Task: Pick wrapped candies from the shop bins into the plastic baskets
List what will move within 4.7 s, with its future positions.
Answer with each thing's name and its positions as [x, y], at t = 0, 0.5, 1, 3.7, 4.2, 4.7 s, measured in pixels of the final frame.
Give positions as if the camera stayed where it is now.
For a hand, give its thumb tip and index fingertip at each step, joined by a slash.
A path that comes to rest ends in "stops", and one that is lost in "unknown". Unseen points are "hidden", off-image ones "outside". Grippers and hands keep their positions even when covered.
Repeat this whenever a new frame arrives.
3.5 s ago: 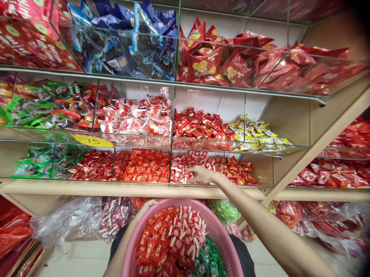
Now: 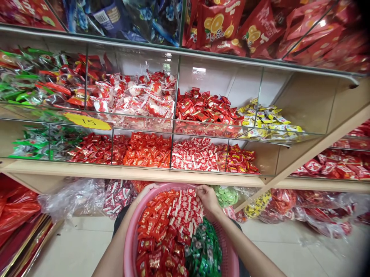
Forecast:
red-and-white wrapped candies: hidden hidden hidden [198, 218] [204, 201] [201, 203]
right hand: [196, 189]/[195, 191] [194, 167]/[191, 165] [190, 167]/[184, 155] [205, 220]/[200, 218] [207, 200]/[207, 201] [203, 202]/[204, 203]

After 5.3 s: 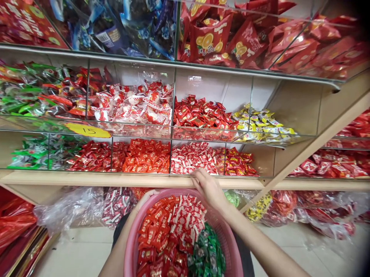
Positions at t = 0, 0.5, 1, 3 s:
left hand: [152, 202]/[158, 196] [158, 192]/[164, 191] [157, 193]/[162, 189] [151, 201]/[156, 196]
right hand: [194, 180]/[190, 178] [187, 165]/[185, 164] [189, 167]/[185, 166] [176, 151]/[178, 149]

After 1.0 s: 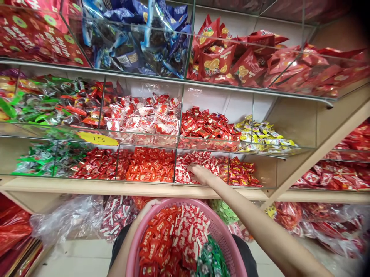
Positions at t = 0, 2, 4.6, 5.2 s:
pink plastic basket of candies: [185, 252] [187, 259] hidden [187, 260]
red-and-white wrapped candies: hidden [183, 162] [178, 242] hidden
left hand: [160, 202]/[166, 198] [155, 211]/[160, 205] unknown
right hand: [193, 176]/[189, 174] [181, 160]/[182, 157] [180, 249]/[180, 248] [182, 171]/[179, 168]

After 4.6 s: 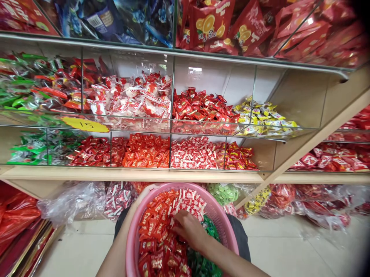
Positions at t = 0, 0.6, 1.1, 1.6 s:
right hand: [175, 226]/[176, 226] [177, 156]/[175, 154] [178, 160]/[173, 154] [178, 159]/[177, 157]

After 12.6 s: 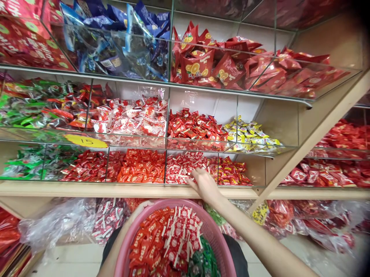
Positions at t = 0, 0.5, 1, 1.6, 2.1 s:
pink plastic basket of candies: [175, 252] [175, 256] [175, 259] stops
red-and-white wrapped candies: hidden [191, 172] [194, 170] [198, 221] [194, 232]
right hand: [186, 180]/[191, 181] [189, 172]/[194, 169] [189, 173]/[193, 169] [196, 225]/[197, 221] [197, 248]/[193, 228]

